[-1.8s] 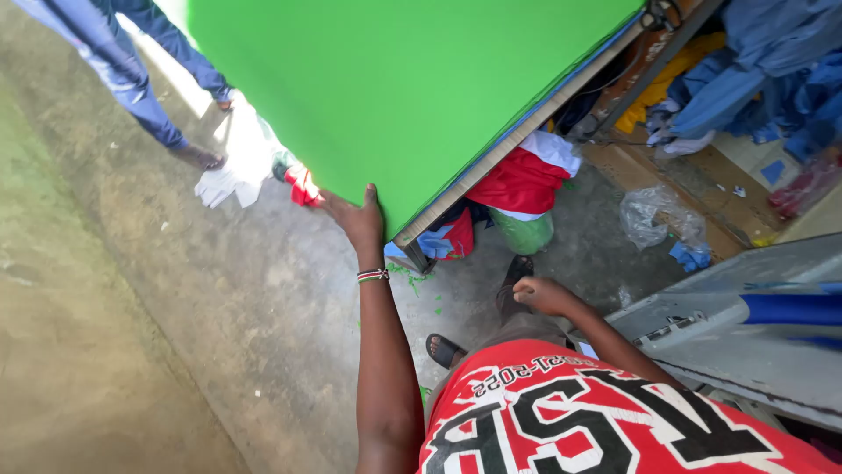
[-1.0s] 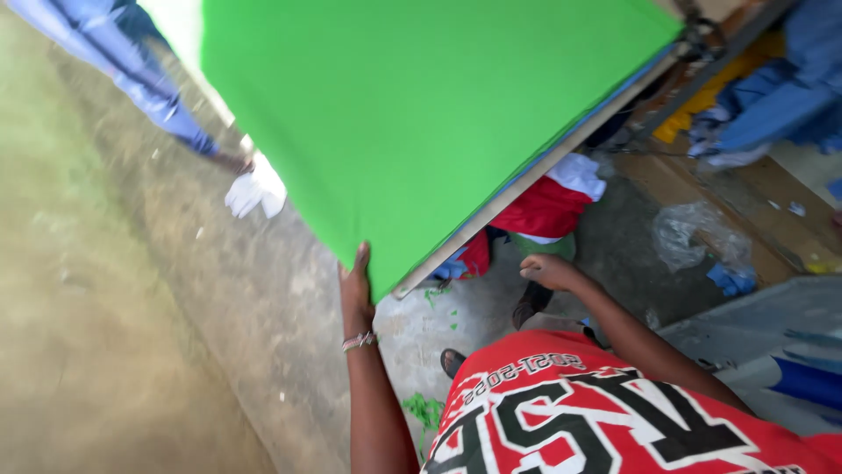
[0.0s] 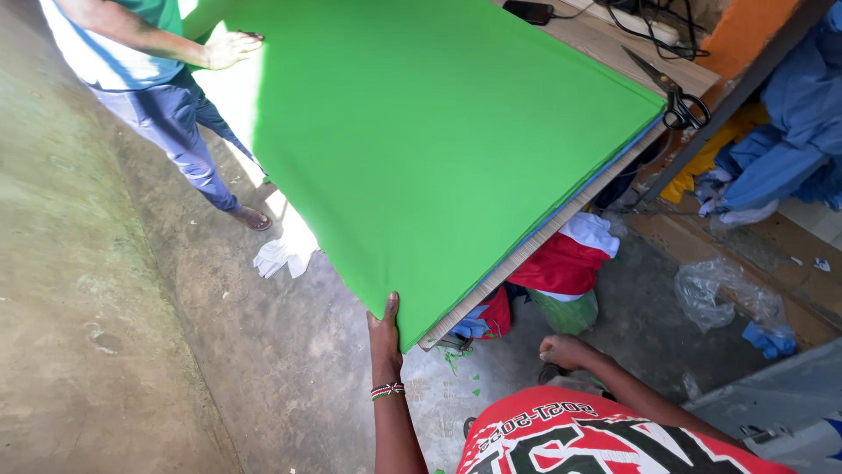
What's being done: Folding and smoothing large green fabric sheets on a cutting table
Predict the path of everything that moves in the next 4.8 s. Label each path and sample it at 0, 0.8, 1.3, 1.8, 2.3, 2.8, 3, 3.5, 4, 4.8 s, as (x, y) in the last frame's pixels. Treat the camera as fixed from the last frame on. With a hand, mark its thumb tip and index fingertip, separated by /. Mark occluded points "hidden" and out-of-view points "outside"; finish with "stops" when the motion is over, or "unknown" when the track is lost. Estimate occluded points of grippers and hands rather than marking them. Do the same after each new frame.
right hand: (539, 357)/(540, 353) (544, 356)/(545, 357) (553, 366)/(555, 369) (555, 371)/(557, 373) (557, 396)/(557, 392) (562, 417)/(558, 415) (568, 415)/(563, 409) (566, 369)/(562, 372) (582, 250)/(551, 263) (561, 219)/(557, 219)

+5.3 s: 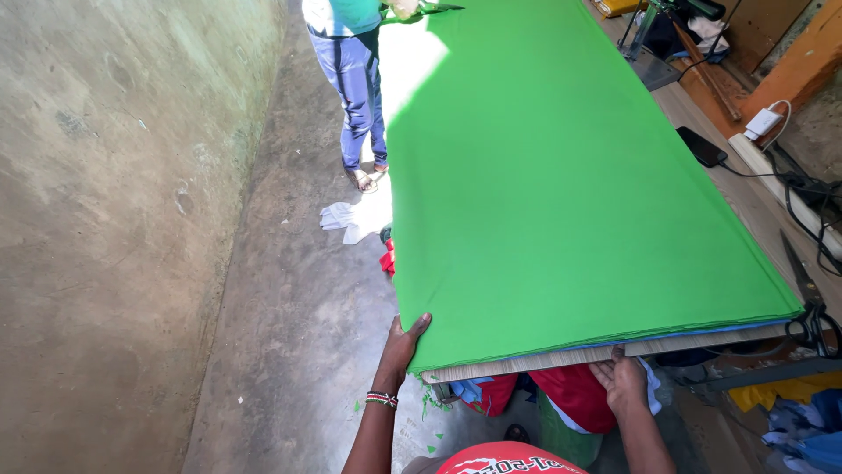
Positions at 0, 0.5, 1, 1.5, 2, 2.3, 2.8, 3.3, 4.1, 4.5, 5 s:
right hand: (618, 346)/(611, 350) (621, 344)/(616, 347) (625, 344)/(614, 347) (620, 349)/(599, 348) (614, 355)/(613, 347) (615, 357)/(613, 351) (621, 351)/(622, 346) (624, 347)/(621, 341) (621, 342)/(588, 364) stops

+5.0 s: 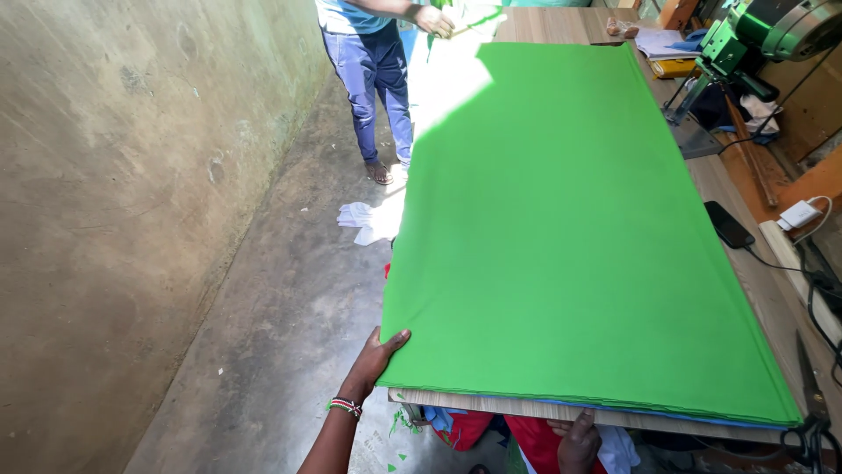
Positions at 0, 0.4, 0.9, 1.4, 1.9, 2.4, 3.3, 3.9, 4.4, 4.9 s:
large green fabric sheet: hidden (389, 75) (389, 75) (389, 75) (389, 75) (225, 382) (222, 381) (188, 405) (232, 364) (265, 325)
left hand: (406, 333)/(402, 327) (401, 333)/(400, 322) (388, 343)/(394, 335) (294, 427)/(298, 439) (193, 302)/(218, 297) (168, 335)/(181, 274) outside (70, 422)/(84, 420) (220, 392)/(224, 383) (257, 410)/(264, 392)
right hand: (585, 409)/(553, 425) (591, 412)/(545, 425) (593, 420)/(549, 417) (385, 459)/(386, 456) (329, 343)/(323, 330) (255, 287)/(236, 286) (267, 441)/(280, 426) outside outside outside

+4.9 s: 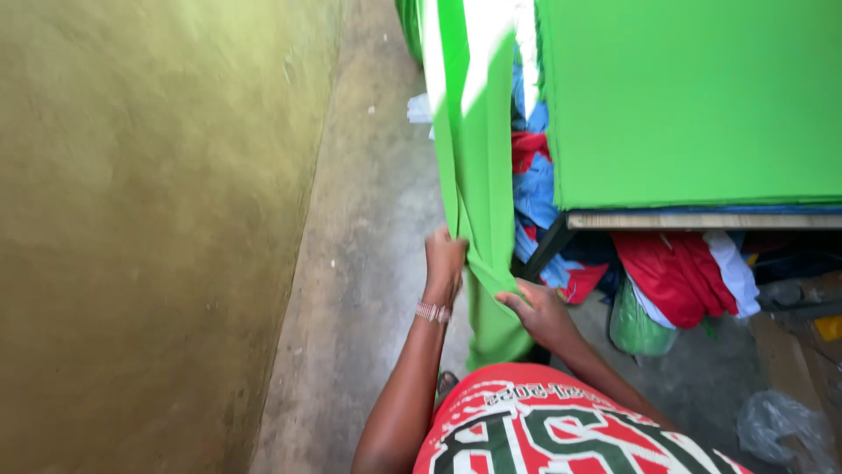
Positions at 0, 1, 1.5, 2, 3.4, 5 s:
large green fabric sheet: (476, 165) (459, 171) (445, 189) (452, 181) (440, 241) (439, 242)
left hand: (466, 245)/(467, 232) (479, 246)/(476, 244) (331, 266)/(338, 273) (461, 277)/(465, 278) (463, 334)/(467, 339) (438, 377)/(439, 403)
right hand: (499, 295)/(508, 298) (492, 298)/(502, 307) (593, 251)/(587, 256) (470, 317)/(478, 305) (473, 362)/(473, 357) (486, 319)/(474, 303)

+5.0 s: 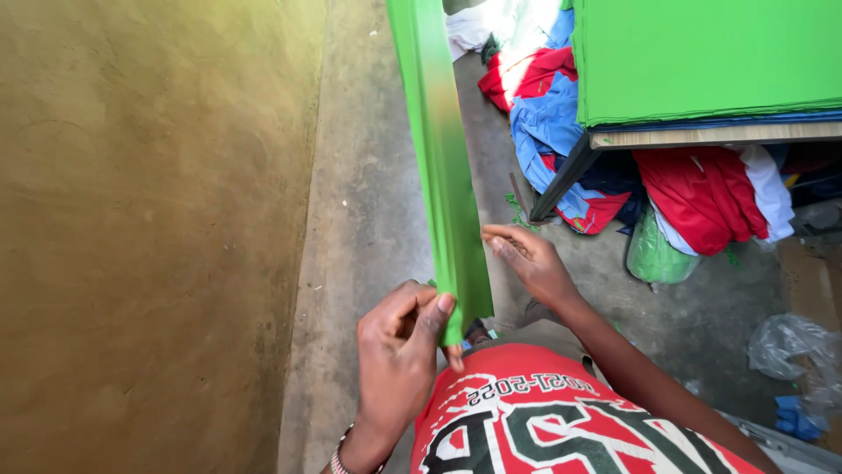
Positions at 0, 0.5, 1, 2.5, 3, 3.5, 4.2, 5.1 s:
large green fabric sheet: (445, 165) (186, 162) (256, 125) outside outside outside outside outside
right hand: (496, 245)/(484, 230) (439, 250)/(421, 251) (554, 250)/(547, 247) outside outside outside outside (643, 246)/(636, 249)

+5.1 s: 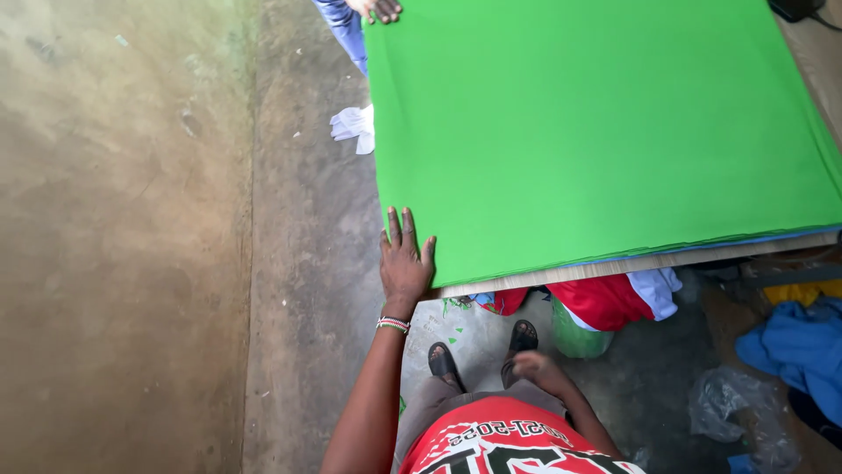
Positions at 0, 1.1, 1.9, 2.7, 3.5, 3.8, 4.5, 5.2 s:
left hand: (433, 241)/(406, 212) (394, 421)/(393, 425) (392, 368)/(399, 364) (358, 435)/outside (357, 456)/(362, 465) (381, 461)/(395, 465) (393, 336)/(397, 323) (401, 246)/(395, 248)
right hand: (531, 356)/(527, 358) (506, 435)/(504, 436) (381, 403)/(387, 412) (338, 431)/outside outside outside (351, 442)/(369, 463) (460, 392)/(464, 411)

